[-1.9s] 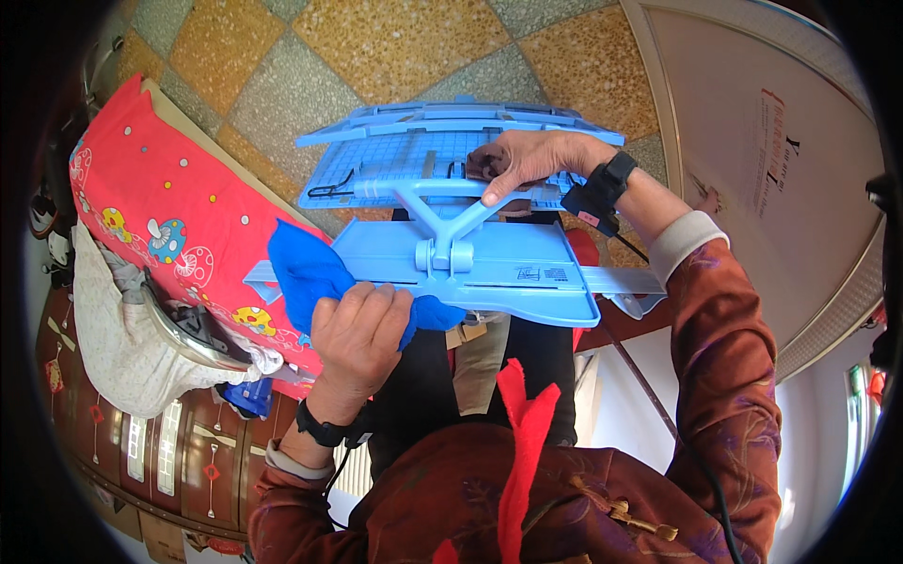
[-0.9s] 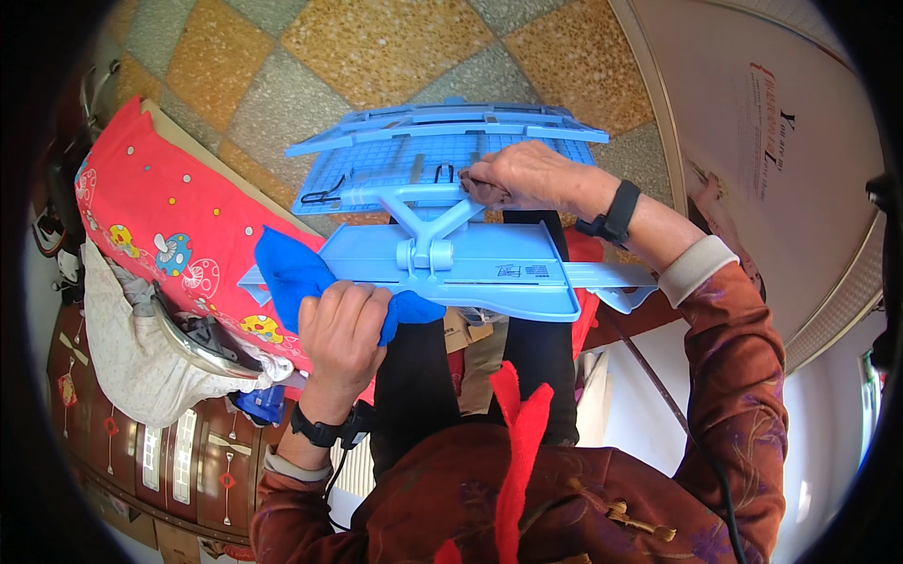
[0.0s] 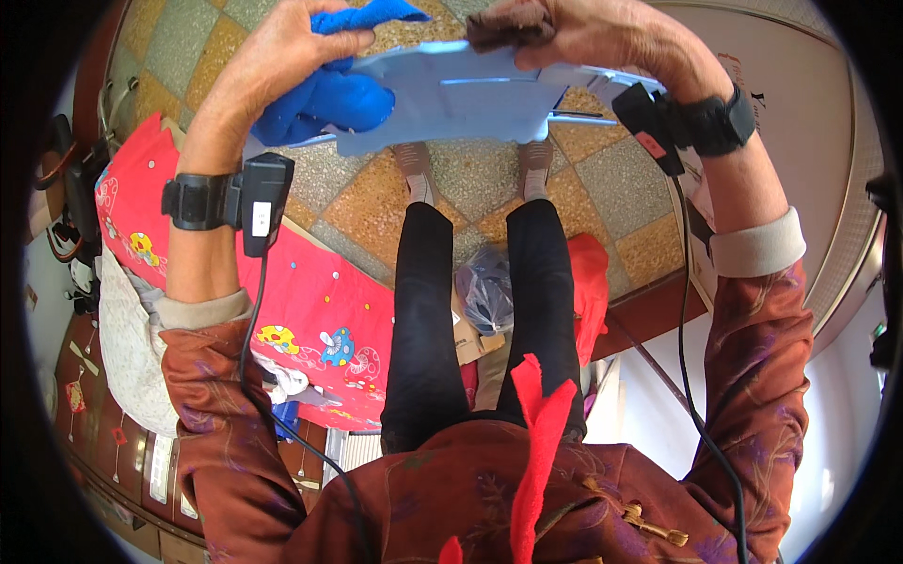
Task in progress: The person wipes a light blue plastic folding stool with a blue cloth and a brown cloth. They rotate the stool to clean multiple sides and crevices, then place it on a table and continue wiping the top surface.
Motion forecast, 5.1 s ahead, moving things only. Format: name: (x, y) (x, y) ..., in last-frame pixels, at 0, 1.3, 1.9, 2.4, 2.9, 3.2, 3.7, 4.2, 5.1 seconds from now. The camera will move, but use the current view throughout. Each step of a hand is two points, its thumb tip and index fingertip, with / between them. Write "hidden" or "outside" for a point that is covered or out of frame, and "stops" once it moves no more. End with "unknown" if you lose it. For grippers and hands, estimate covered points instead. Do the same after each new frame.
light blue plastic folding stool: (459, 92) (462, 213) (469, 219) (470, 217) (483, 217) (491, 213) (490, 210) (481, 215) (474, 219)
blue cloth: (333, 96) (359, 251) (397, 229) (390, 230) (448, 214) (457, 206) (455, 202) (440, 208) (426, 201)
brown cloth: (508, 28) (512, 289) stops
left hand: (367, 45)/(353, 46) (405, 215)/(395, 189) (401, 247)/(423, 217) (399, 241)/(417, 217) (459, 231)/(456, 221) (462, 227)/(471, 217) (459, 223)/(462, 213) (463, 228)/(460, 213) (466, 222)/(464, 205)
right hand: (534, 68)/(489, 55) (513, 314)/(507, 294) (510, 319)/(509, 307) (502, 321)/(509, 309) (497, 324)/(510, 316) (499, 322)/(506, 319) (500, 323)/(506, 319) (508, 326)/(508, 315) (510, 320)/(508, 306)

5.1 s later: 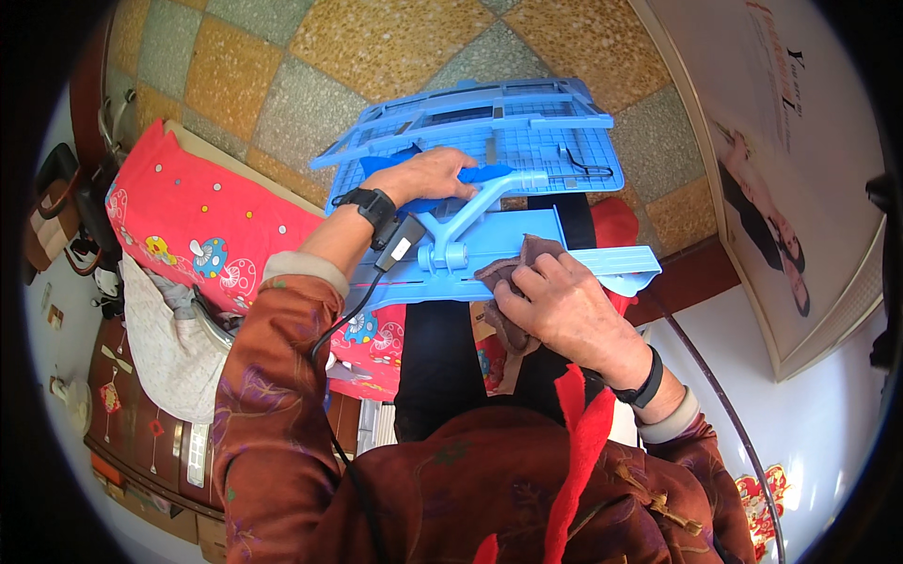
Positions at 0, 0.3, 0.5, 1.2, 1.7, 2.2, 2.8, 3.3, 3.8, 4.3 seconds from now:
light blue plastic folding stool: (480, 195) (477, 196) (473, 194) (449, 149) (460, 173) (458, 193) stops
blue cloth: (430, 176) (434, 184) (428, 175) (302, 203) (338, 255) (381, 282) (377, 278) (378, 280) (389, 288) (381, 279)
brown cloth: (516, 282) (516, 285) (518, 280) (493, 236) (634, 240) (546, 135) (538, 117) (537, 141) (493, 128) (491, 140)
left hand: (474, 196)/(473, 178) (478, 198)/(478, 177) (465, 175)/(464, 161) (377, 228)/(383, 217) (405, 268)/(429, 222) (439, 300)/(452, 260) (445, 297)/(455, 260) (447, 298)/(456, 257) (448, 305)/(459, 268) (442, 299)/(454, 261)
right hand: (519, 311)/(516, 296) (519, 311)/(516, 296) (519, 308)/(517, 290) (513, 233)/(493, 209) (614, 250)/(627, 230) (536, 135)/(534, 124) (544, 124)/(532, 123) (544, 150)/(535, 143) (486, 138)/(485, 136) (491, 149)/(485, 141)

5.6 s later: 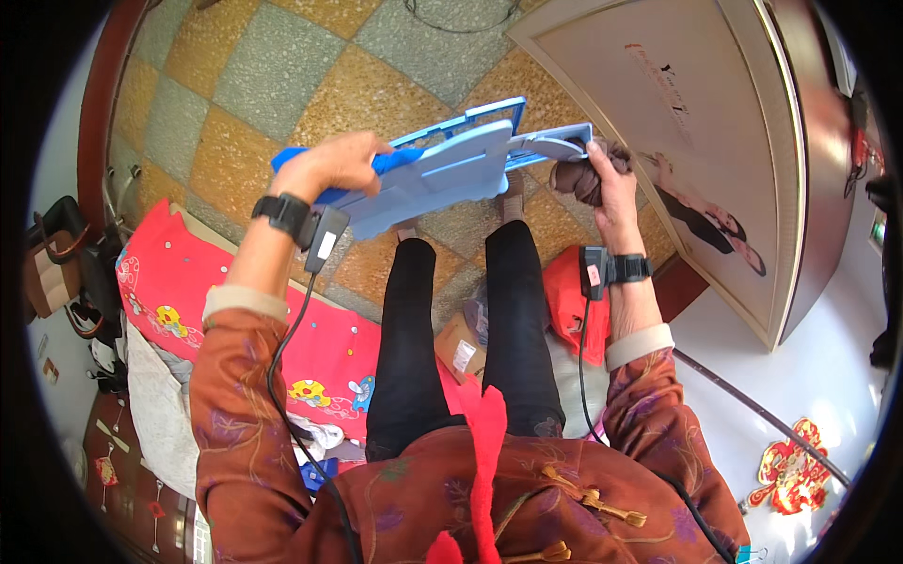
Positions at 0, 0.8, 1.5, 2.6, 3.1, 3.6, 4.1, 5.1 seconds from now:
light blue plastic folding stool: (440, 166) (415, 138) (423, 136) (437, 121) (424, 123) (452, 120) (450, 168) (544, 272)
blue cloth: (339, 169) (327, 101) (352, 111) (285, 184) (307, 185) (341, 208) (367, 234) (409, 331)
brown cloth: (581, 175) (511, 225) (417, 189) (439, 174) (430, 176) (442, 172) (441, 218) (520, 336)
left hand: (367, 194)/(387, 165) (328, 139)/(333, 118) (356, 154)/(354, 132) (255, 140)/(266, 128) (283, 131)/(292, 126) (338, 163)/(340, 148) (366, 190)/(359, 174) (423, 291)/(422, 271)
right hand: (591, 145)/(594, 141) (519, 209)/(522, 207) (421, 162)/(427, 167) (453, 147)/(462, 153) (442, 147)/(452, 155) (456, 146)/(466, 152) (458, 193)/(466, 192) (542, 318)/(543, 306)

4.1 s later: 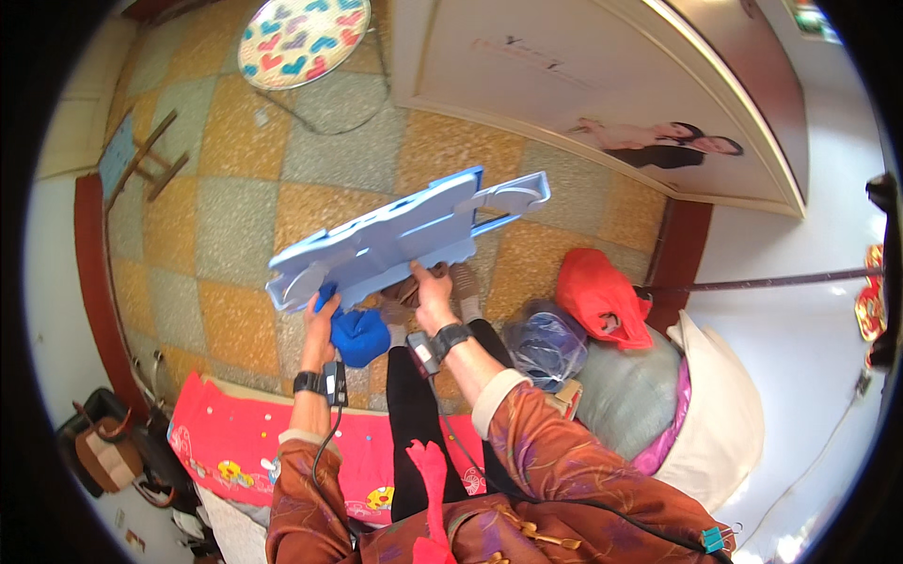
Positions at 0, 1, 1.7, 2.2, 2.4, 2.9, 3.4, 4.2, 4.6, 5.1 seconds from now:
light blue plastic folding stool: (398, 243) (512, 285) (696, 251) (795, 212) (812, 185) (853, 144) hidden (855, 131) (833, 114) (810, 108)
blue cloth: (358, 333) (418, 398) (459, 361) (598, 312) (627, 286) (716, 184) (804, 170) (827, 131) (807, 103) (777, 88)
brown cloth: (412, 289) (524, 356) (715, 353) (829, 330) (854, 315) hidden hidden (869, 142) (847, 127) (820, 101)
left hand: (337, 295)/(329, 285) (406, 355)/(403, 340) (442, 299)/(431, 288) (626, 287)/(598, 191) (650, 255)/(633, 207) (728, 158)/(711, 138) (809, 135)/(792, 129) (829, 107)/(818, 111) (817, 92)/(802, 97) (788, 74)/(772, 80)
right hand: (413, 260)/(424, 256) (533, 327)/(533, 316) (732, 324)/(724, 318) (841, 305)/(830, 314) (864, 293)/(855, 297) unknown

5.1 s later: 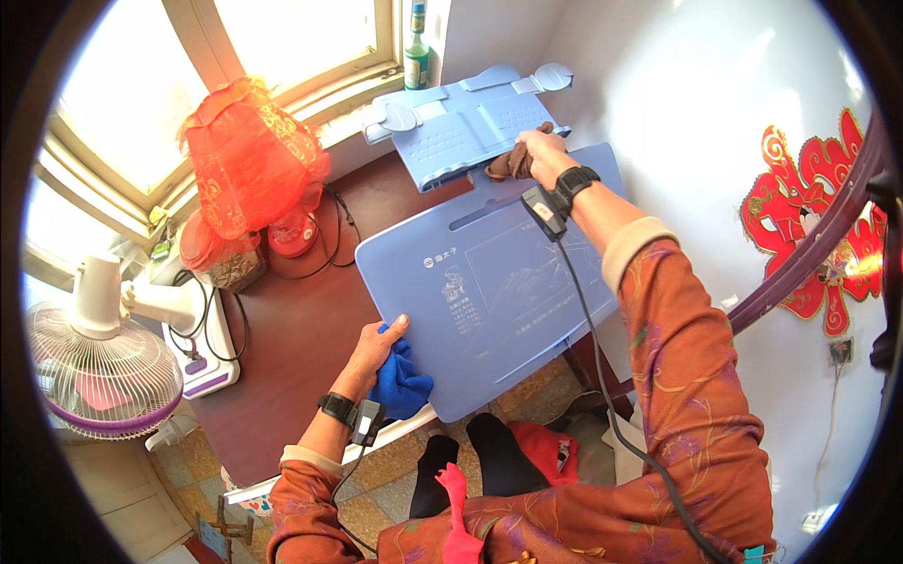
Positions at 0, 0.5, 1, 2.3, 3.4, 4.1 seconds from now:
light blue plastic folding stool: (487, 247) (483, 259) (483, 263) (495, 267) stops
blue cloth: (401, 381) (397, 369) (405, 372) (406, 378) (416, 382) (428, 378)
brown cloth: (514, 159) (494, 169) (497, 174) (602, 329) (591, 336) (592, 335)
right hand: (517, 137)/(522, 139) (503, 147)/(504, 152) (504, 151)/(505, 155) (610, 312)/(614, 320) (596, 327)/(600, 336) (602, 321)/(604, 326)

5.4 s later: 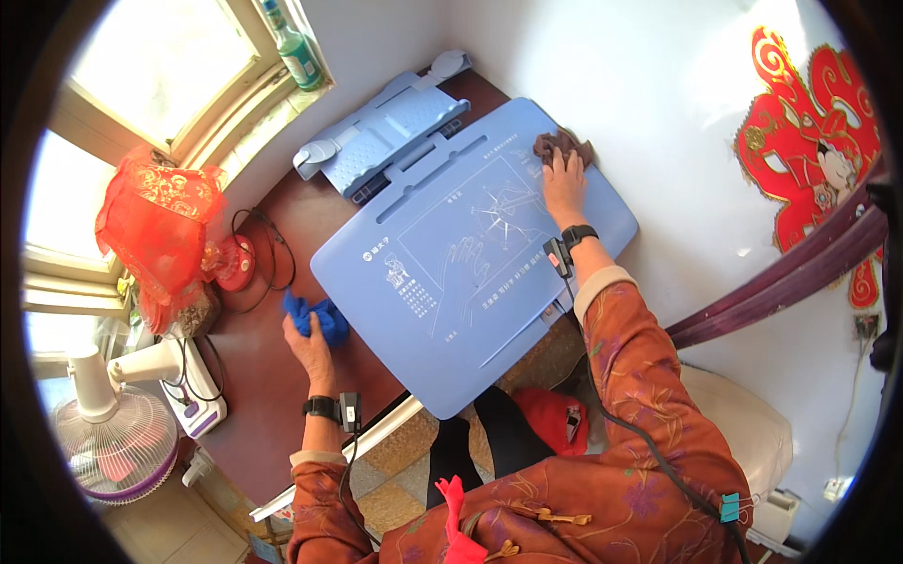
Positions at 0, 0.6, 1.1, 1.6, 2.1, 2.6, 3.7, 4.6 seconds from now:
blue cloth: (319, 317) (312, 299) (315, 301) (315, 302) (316, 302) (315, 303) (300, 310) (416, 326)
brown cloth: (563, 148) (526, 133) (431, 164) (429, 130) (450, 125) (449, 128) (510, 260) (554, 248)
left hand: (316, 313)/(302, 307) (337, 304)/(317, 290) (338, 304)/(320, 292) unknown
right hand: (540, 170)/(552, 149) (512, 159)/(515, 140) (444, 190)/(433, 169) (421, 134)/(445, 131) (440, 118)/(455, 121) (442, 114)/(449, 121) (508, 290)/(503, 268) (542, 274)/(545, 249)

